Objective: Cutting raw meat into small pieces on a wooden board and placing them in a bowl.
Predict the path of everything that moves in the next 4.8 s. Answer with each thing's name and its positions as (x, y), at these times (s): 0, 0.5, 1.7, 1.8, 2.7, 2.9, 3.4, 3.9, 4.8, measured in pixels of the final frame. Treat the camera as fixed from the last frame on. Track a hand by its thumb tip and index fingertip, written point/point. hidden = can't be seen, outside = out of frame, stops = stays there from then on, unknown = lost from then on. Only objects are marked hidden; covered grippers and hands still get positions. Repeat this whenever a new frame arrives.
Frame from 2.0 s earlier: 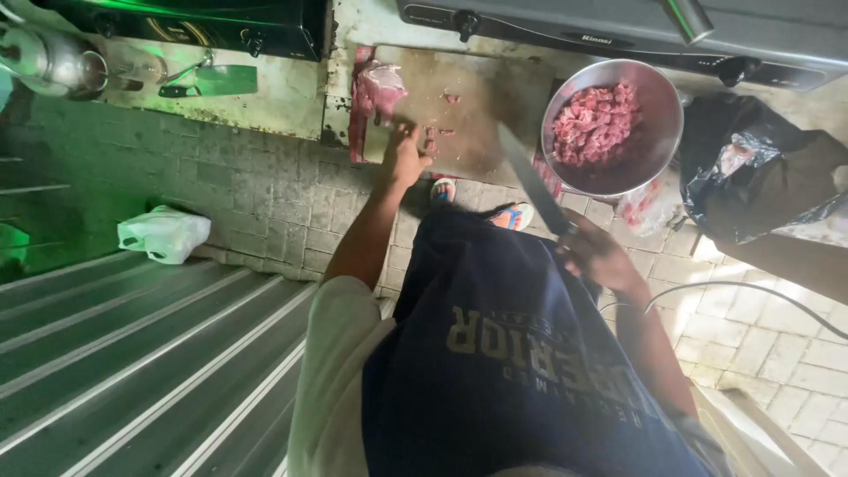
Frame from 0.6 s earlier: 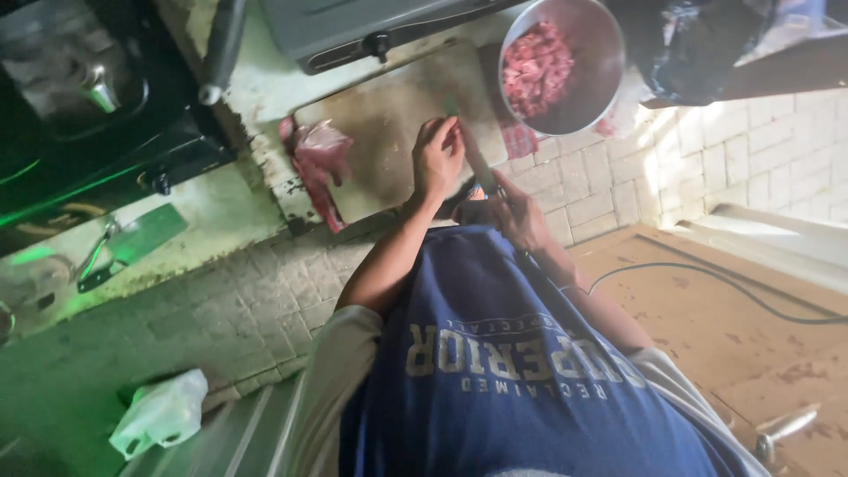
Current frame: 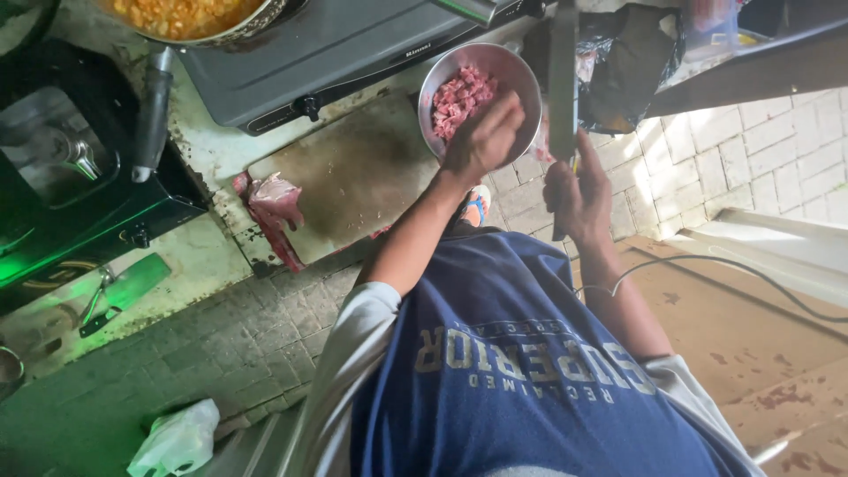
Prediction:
long kitchen knife: (563, 113) (567, 96) (407, 218) (415, 213) (389, 206) (374, 208) (381, 211) (417, 211) (409, 214)
raw meat chunk with white fat: (276, 200) (276, 200) (270, 211) (271, 212) (342, 189) (345, 189) (359, 180) (362, 176) (348, 180)
left hand: (512, 125)/(523, 106) (486, 125)/(485, 129) (276, 228)/(257, 199) (276, 229)/(259, 200) (343, 217)/(341, 207) (351, 215)/(349, 201) (358, 190)/(353, 181) (369, 202)/(355, 168) (339, 182)/(350, 159)
right hand: (562, 158)/(561, 124) (585, 147)/(579, 118) (419, 253)/(418, 227) (429, 251)/(428, 225) (407, 243)/(398, 214) (398, 246)/(389, 219) (399, 244)/(394, 215) (430, 242)/(426, 215) (423, 252)/(421, 223)

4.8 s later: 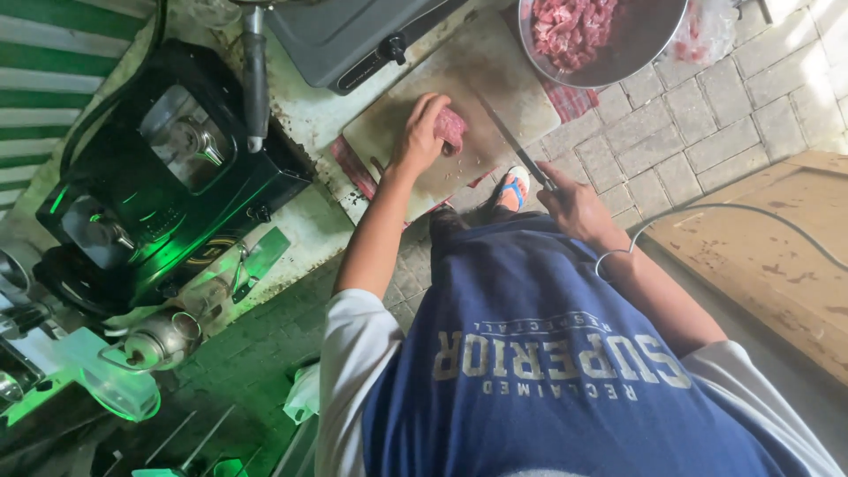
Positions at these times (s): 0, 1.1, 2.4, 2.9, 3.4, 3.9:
long kitchen knife: (522, 155) (473, 142) (483, 132) (472, 119) (466, 113) (477, 120)
raw meat chunk with white fat: (448, 129) (446, 123) (451, 120) (448, 114) stops
right hand: (542, 197)/(537, 164) (511, 187)/(493, 152) (523, 170)/(500, 140) (511, 155)/(490, 128) (508, 148)/(485, 120) (518, 151)/(494, 126)

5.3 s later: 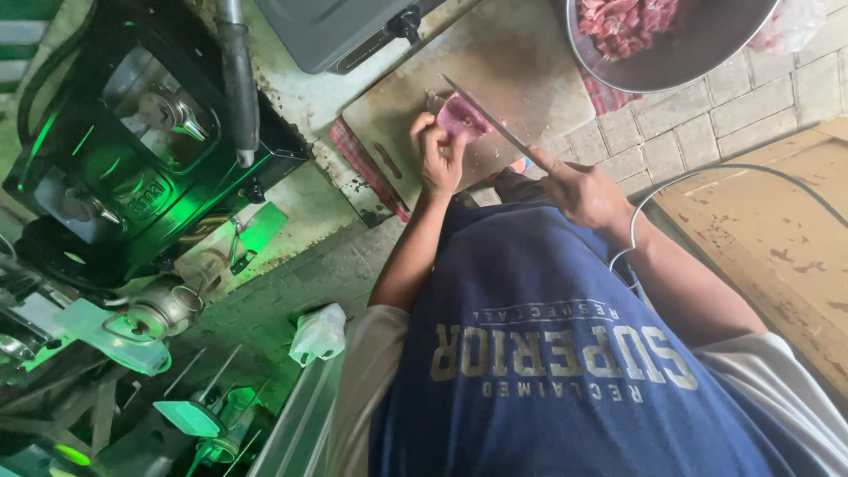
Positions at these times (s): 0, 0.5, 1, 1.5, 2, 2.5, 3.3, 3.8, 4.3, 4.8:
long kitchen knife: (505, 134) (503, 151) (484, 129) (468, 117) (477, 124) (580, 170) (595, 159) (584, 165) (569, 167) (542, 164)
raw meat chunk with white fat: (460, 117) (463, 115) (461, 114) (461, 113) (442, 108) (408, 124) (399, 131) stops
lean red slab of meat: hidden hidden hidden hidden (478, 93) (478, 93) (454, 108) (470, 96) stops
left hand: (461, 136)/(446, 140) (457, 121)/(438, 104) (462, 119)/(443, 106) (459, 118)/(441, 104) (440, 115)/(424, 104) (413, 130)/(406, 120) (459, 130)/(463, 113) (482, 138)/(490, 115) (445, 135)/(446, 104) (456, 145)/(446, 119)
right hand: (548, 183)/(533, 149) (541, 193)/(524, 159) (518, 178)/(504, 145) (495, 164)/(479, 131) (506, 190)/(500, 146) (609, 225)/(601, 183) (609, 213)/(616, 170) (598, 216)/(603, 171) (586, 219)/(586, 173) (564, 210)/(558, 168)

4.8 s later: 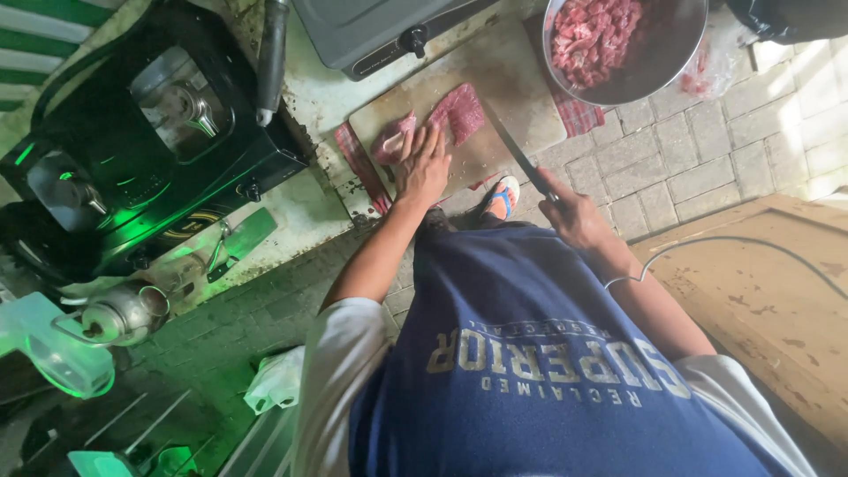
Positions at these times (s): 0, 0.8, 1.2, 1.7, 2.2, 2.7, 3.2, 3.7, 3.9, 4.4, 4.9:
long kitchen knife: (523, 162) (497, 141) (483, 118) (486, 126) (499, 151) (474, 121) (477, 123) (490, 159) (480, 150) (467, 121) (488, 153)
lean red slab of meat: (458, 113) (467, 105) (467, 118) (469, 109) (472, 129) (470, 136) (470, 137) (467, 131) (465, 129) (465, 120) (467, 140)
left hand: (449, 154)/(442, 129) (474, 123)/(474, 106) (472, 128)/(471, 110) (472, 123)/(469, 109) (472, 139)/(472, 128) (474, 140)/(471, 128) (474, 141)/(473, 128) (469, 145)/(467, 135) (469, 145)/(468, 132) (471, 140)/(467, 131) (460, 149)/(462, 138)
right hand: (542, 204)/(537, 165) (515, 191)/(508, 154) (500, 169)/(495, 129) (505, 175)/(498, 133) (523, 200)/(515, 165) (493, 173)/(486, 136) (500, 170)/(491, 137) (510, 206)/(500, 164) (500, 193)/(490, 155) (488, 168)/(481, 137) (512, 201)/(504, 166)

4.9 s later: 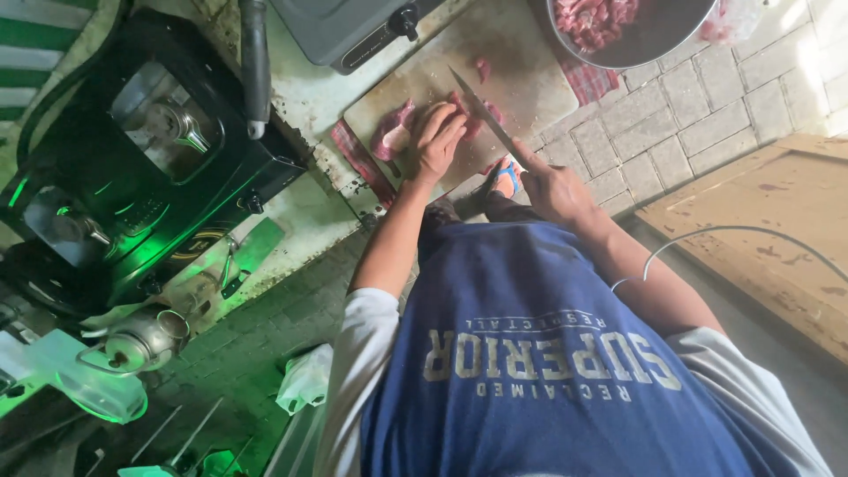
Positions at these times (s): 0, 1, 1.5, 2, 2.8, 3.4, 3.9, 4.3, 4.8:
long kitchen knife: (497, 129) (460, 102) (475, 114) (489, 152) (485, 142) (543, 167) (496, 164) (485, 158) (474, 165)
left hand: (465, 128)/(465, 115) (464, 123)/(466, 121) (470, 128)/(471, 124) (457, 127)/(458, 122) (455, 121)/(459, 115) (444, 128)/(441, 108) (449, 129)/(447, 112) (464, 144)/(452, 141) (450, 135)/(455, 135)
right hand: (527, 178)/(516, 141) (488, 156)/(476, 117) (503, 166)/(492, 128) (518, 196)/(504, 160) (516, 190)/(502, 153) (564, 212)/(554, 169) (514, 208)/(506, 165) (503, 209)/(500, 166) (495, 217)/(490, 175)

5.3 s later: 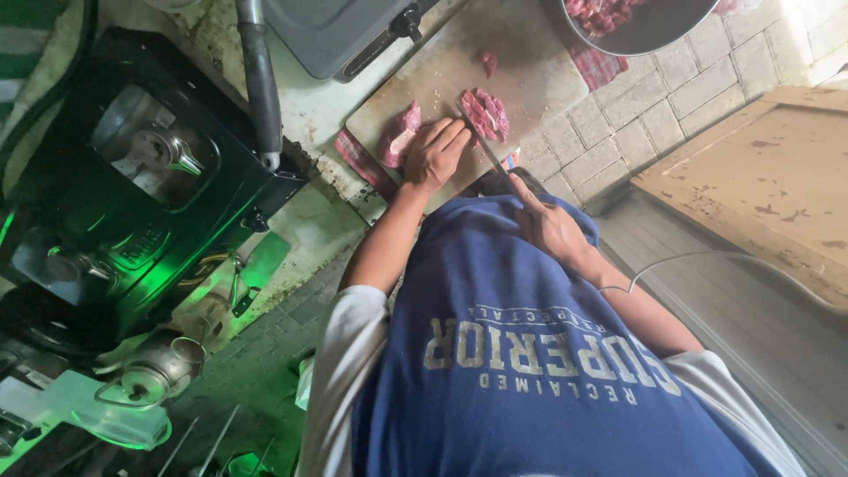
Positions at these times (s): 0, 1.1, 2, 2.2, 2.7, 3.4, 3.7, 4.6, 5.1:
long kitchen knife: (492, 158) (502, 148) (541, 134) (542, 127) (566, 137) (522, 144) (527, 153) (528, 157) (527, 161)
left hand: (464, 138)/(470, 132) (462, 134)/(458, 129) (471, 134)/(471, 127) (480, 128)/(490, 116) (490, 122)/(491, 117) (471, 122)/(457, 100) (475, 126)/(459, 95) (482, 94)/(469, 86) (473, 101)/(466, 88)
right hand: (519, 214)/(511, 172) (517, 191)/(514, 144) (554, 185)/(556, 133) (553, 180)/(553, 125) (564, 179)/(575, 125) (554, 198)/(545, 153) (567, 208)/(551, 166) (577, 217)/(560, 175) (575, 217)/(555, 171)

